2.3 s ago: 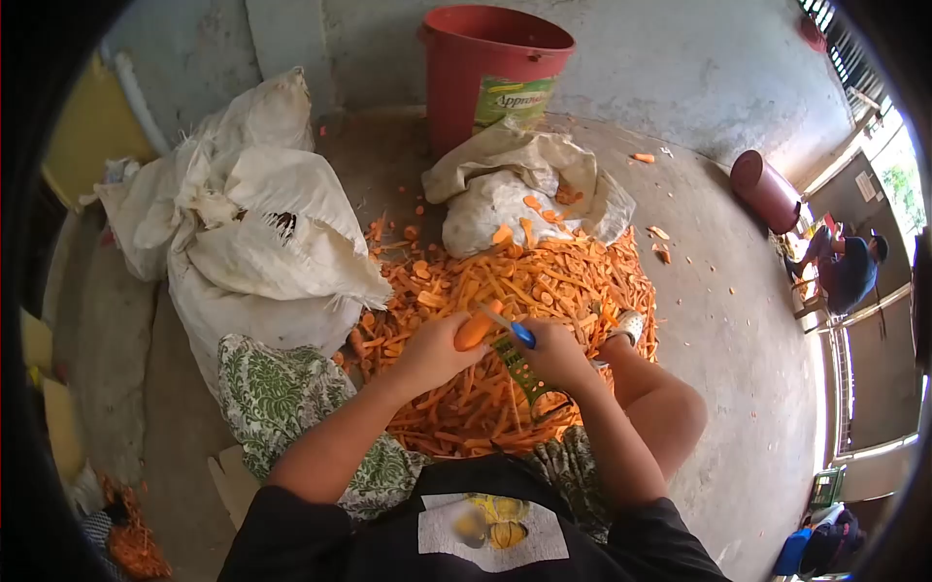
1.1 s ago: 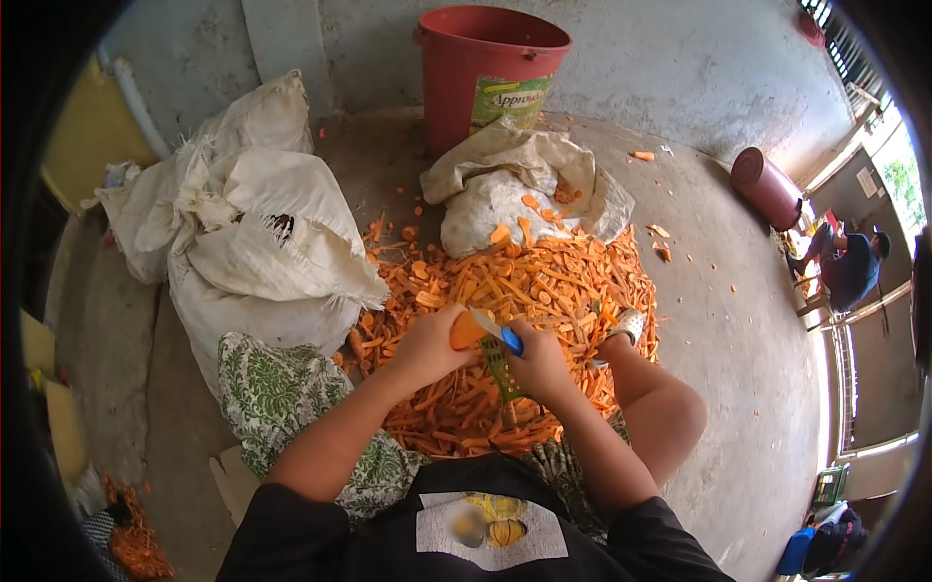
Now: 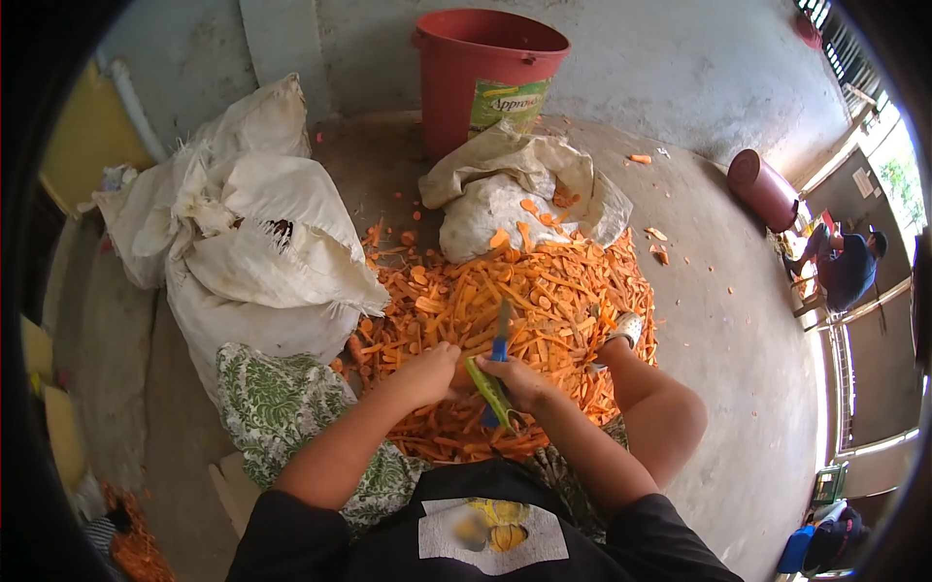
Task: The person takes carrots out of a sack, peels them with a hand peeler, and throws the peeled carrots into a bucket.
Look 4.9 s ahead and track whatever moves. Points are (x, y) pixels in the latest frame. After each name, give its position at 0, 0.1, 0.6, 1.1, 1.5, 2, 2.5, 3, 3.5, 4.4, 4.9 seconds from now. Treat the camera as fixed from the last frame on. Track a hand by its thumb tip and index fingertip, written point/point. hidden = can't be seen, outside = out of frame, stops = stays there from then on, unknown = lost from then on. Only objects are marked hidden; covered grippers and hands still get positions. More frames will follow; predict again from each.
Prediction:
blue-handled knife: (499, 346) (489, 352) (663, 84) (669, 285) (648, 288) (639, 282) (627, 273) (630, 279) (626, 275) (609, 282) (487, 264)
green hand peeler: (492, 393) (488, 401) (655, 98) (653, 314) (622, 322) (613, 317) (604, 310) (606, 315) (603, 311) (579, 326) (441, 307)
carrot: (463, 371) (473, 329) outside hidden hidden hidden hidden hidden hidden hidden hidden
carrot: hidden hidden hidden hidden hidden hidden hidden hidden hidden (394, 279) (427, 341)
left hand: (460, 393)/(453, 360) (446, 383)/(437, 352) (410, 358)/(399, 328) (293, 251)/(277, 244) (280, 272)/(272, 283) (277, 268)/(269, 254) (280, 243)/(278, 241) (284, 242)/(281, 240) (285, 236)/(279, 234) (371, 250)/(407, 262) (419, 310)/(449, 309)
right hand: (479, 357)/(472, 365) (474, 366)/(470, 376) (653, 53)/(635, 56) (659, 276)/(637, 281) (629, 288)/(616, 288) (618, 286)/(610, 291) (608, 277)/(604, 284) (611, 284)/(604, 291) (607, 280)/(602, 286) (584, 282)/(576, 292) (463, 258)/(454, 277)

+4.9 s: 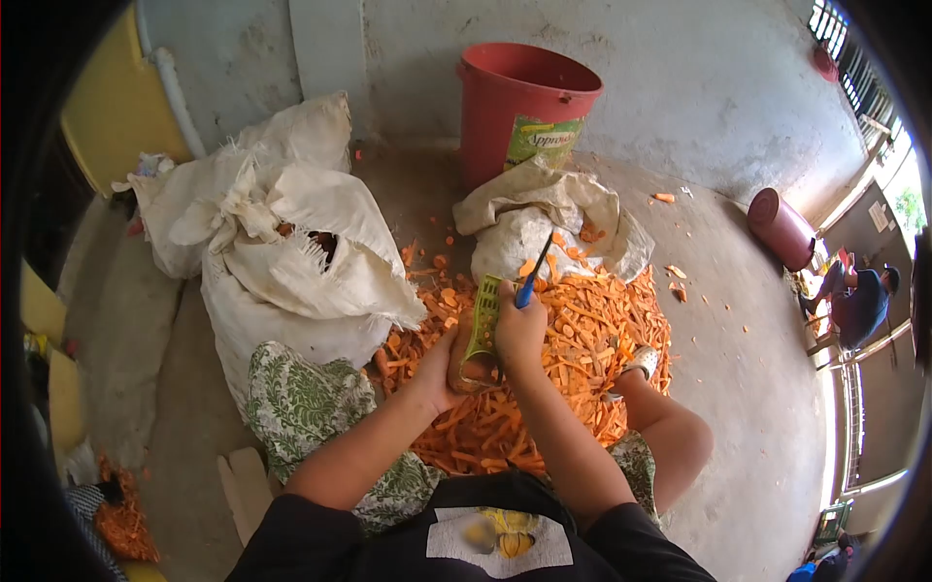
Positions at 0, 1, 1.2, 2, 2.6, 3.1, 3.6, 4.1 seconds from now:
blue-handled knife: (527, 288) (532, 298) (603, 280) (531, 315) (533, 313) (616, 286) (600, 288) (571, 300)
green hand peeler: (484, 323) (498, 321) (569, 292) (496, 343) (497, 340) (578, 299) (562, 303) (534, 317)
carrot: (466, 354) (483, 377) (498, 376) (492, 379) (491, 382) (509, 382) (507, 391) (499, 390)
left hand: (462, 325)/(488, 326) (482, 339)/(498, 359) (492, 345)/(510, 371) (484, 334)/(507, 351) (492, 344)/(508, 357) (504, 355)/(522, 381) (501, 362)/(516, 384) (499, 356)/(514, 377)
right hand: (507, 281)/(497, 298) (522, 292)/(523, 303) (587, 271)/(579, 286) (520, 303)/(522, 314) (520, 307)/(524, 315) (606, 277)/(595, 292) (588, 281)/(581, 294) (561, 291)/(557, 305)

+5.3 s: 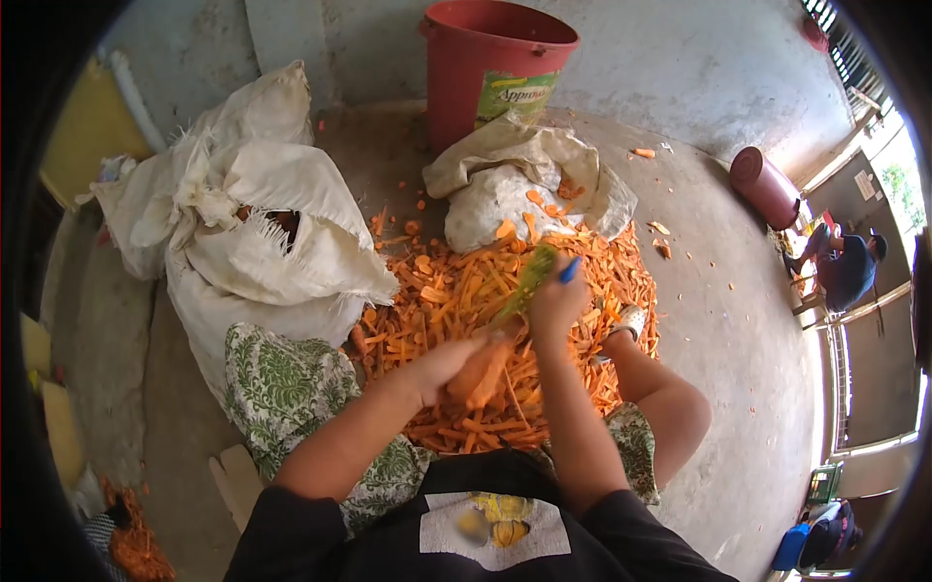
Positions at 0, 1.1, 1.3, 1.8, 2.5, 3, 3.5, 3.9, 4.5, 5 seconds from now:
blue-handled knife: (571, 269) (537, 297) (547, 285) (531, 301) (525, 301) (535, 307) (590, 274) (531, 333) (526, 315) (545, 320)
green hand peeler: (527, 285) (489, 320) (502, 305) (485, 324) (486, 330) (490, 333) (562, 311) (535, 371) (513, 386) (535, 365)
carrot: (485, 367) (474, 352) (476, 367) (475, 362) (478, 365) (479, 362) (485, 350) (495, 332) (518, 347) (504, 341)
left hand: (483, 327)/(502, 348) (473, 311)/(496, 325) (485, 326)/(504, 346) (476, 320)/(499, 331) (473, 318)/(496, 337) (477, 318)/(499, 334) (501, 339)/(500, 337) (505, 348)/(497, 320) (519, 365)/(528, 335) (503, 367)/(502, 330)
right hand: (556, 258)/(551, 274) (524, 284)/(517, 305) (538, 271)/(535, 289) (516, 286)/(512, 306) (513, 286)/(511, 299) (518, 289)/(517, 303) (575, 269)/(568, 275) (530, 338)/(543, 345) (504, 342)/(495, 337) (534, 319)/(540, 323)

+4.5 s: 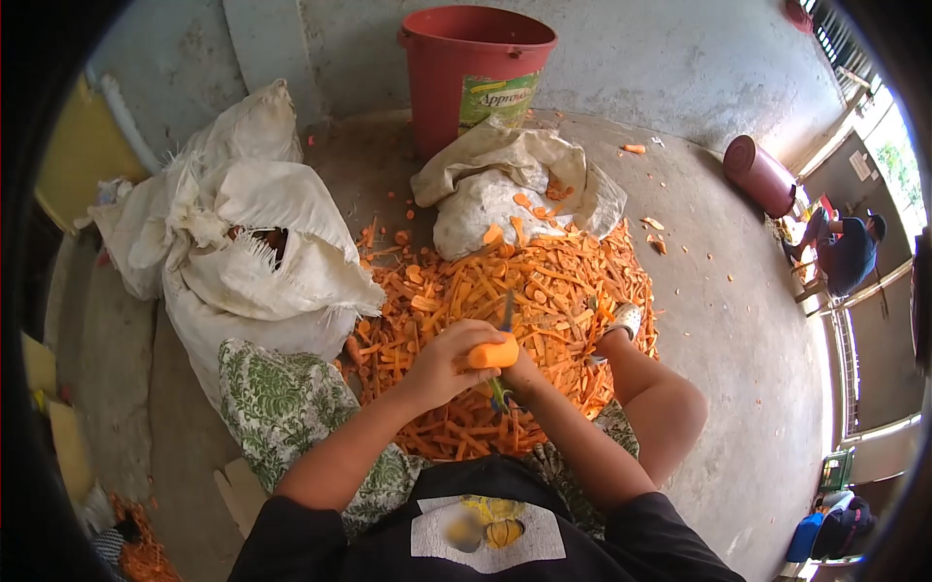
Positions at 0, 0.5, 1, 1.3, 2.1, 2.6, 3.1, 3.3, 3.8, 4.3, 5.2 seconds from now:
blue-handled knife: (507, 320) (523, 324) (505, 350) (508, 341) (523, 335) (543, 325) (515, 323) (533, 310) (520, 321) (519, 320) (554, 285)
green hand peeler: (497, 391) (514, 370) (516, 387) (510, 384) (533, 374) (544, 365) (524, 360) (532, 345) (526, 353) (524, 350) (525, 321)
carrot: (491, 354) (482, 347) (474, 342) (477, 338) (446, 174) hidden hidden hidden hidden hidden hidden
left hand: (494, 371)/(500, 341) (482, 373)/(480, 336) (474, 366)/(478, 337) (476, 362)/(473, 332) (409, 170)/(438, 147) (297, 237)/(295, 233) (282, 266)/(279, 267) (279, 260)/(274, 266) (289, 248)/(282, 254) (294, 237)/(287, 243) (400, 245)/(427, 255)
right hand: (485, 348)/(477, 344) (511, 324)/(518, 328) (511, 356)/(516, 349) (513, 348)/(519, 347) (528, 346)/(537, 357) (536, 333)/(546, 344) (513, 330)/(525, 337) (529, 319)/(537, 325) (520, 328)/(532, 334) (519, 327)/(529, 331) (534, 286)/(532, 305)

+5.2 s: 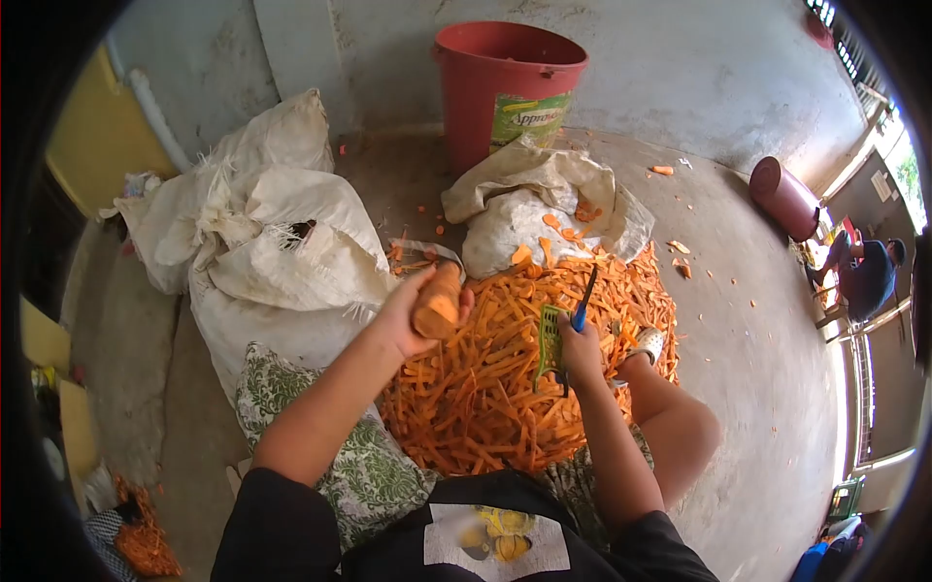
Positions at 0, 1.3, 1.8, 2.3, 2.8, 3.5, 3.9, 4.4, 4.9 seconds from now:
blue-handled knife: (581, 311) (547, 327) (559, 333) (542, 346) (562, 335) (539, 347) (624, 319) (563, 329) (538, 352)
green hand peeler: (550, 346) (500, 353) (522, 351) (504, 371) (515, 356) (500, 369) (588, 323) (526, 347) (499, 373)
carrot: (438, 300) (481, 400) (500, 415) (497, 409) (487, 404) (492, 404) (505, 401) (498, 410) (489, 410)
left hand: (431, 266)/(458, 277) (484, 355)/(505, 373) (505, 377)/(522, 397) (500, 359)/(520, 378) (496, 360)/(516, 383) (496, 362)/(517, 382) (498, 373)/(518, 397) (500, 378)/(516, 397) (497, 366)/(517, 386)
right hand: (562, 312)/(558, 331) (534, 316)/(525, 327) (550, 324)/(546, 337) (528, 333)/(525, 348) (546, 322)/(538, 339) (531, 333)/(527, 346) (615, 310)/(606, 320) (554, 319)/(552, 333) (527, 338)/(525, 351)

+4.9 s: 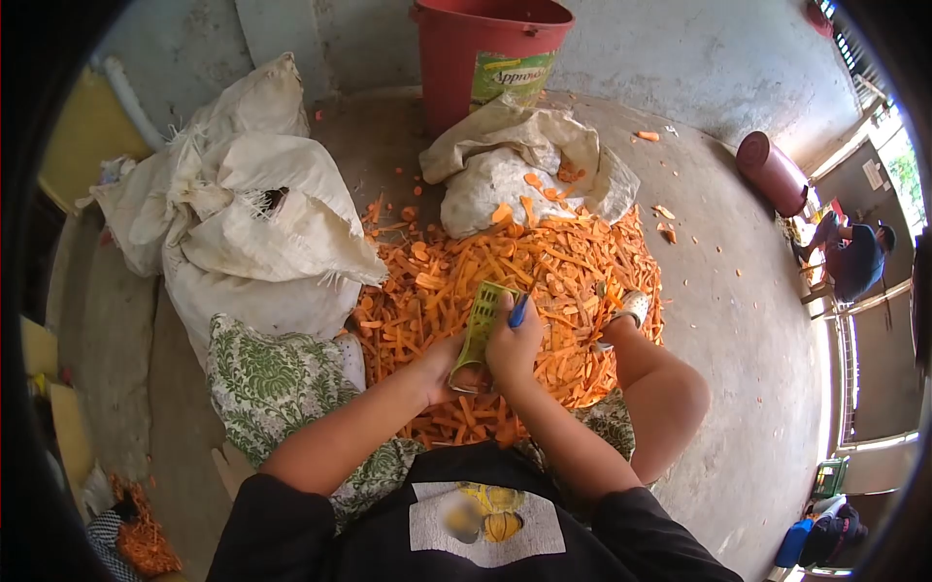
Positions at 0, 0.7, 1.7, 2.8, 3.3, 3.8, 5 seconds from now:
blue-handled knife: (520, 308) (525, 299) (567, 286) (627, 269) (508, 309) (512, 314) (495, 316)
green hand peeler: (479, 332) (485, 322) (519, 298) (590, 274) (515, 350) (521, 369) (498, 356)
carrot: (469, 372) (476, 365) (473, 359) (515, 392) (472, 313) (491, 347) (471, 307)
left hand: (476, 325)/(499, 346) (476, 319)/(499, 338) (473, 323)/(497, 345) (508, 374)/(513, 370) (482, 337)/(470, 309) (504, 355)/(503, 329) (471, 333)/(466, 308)
right hand: (508, 293)/(506, 308) (513, 284)/(513, 300) (553, 270)/(540, 287) (620, 259)/(612, 266) (510, 316)/(521, 322) (501, 329)/(507, 338) (505, 323)/(513, 322)

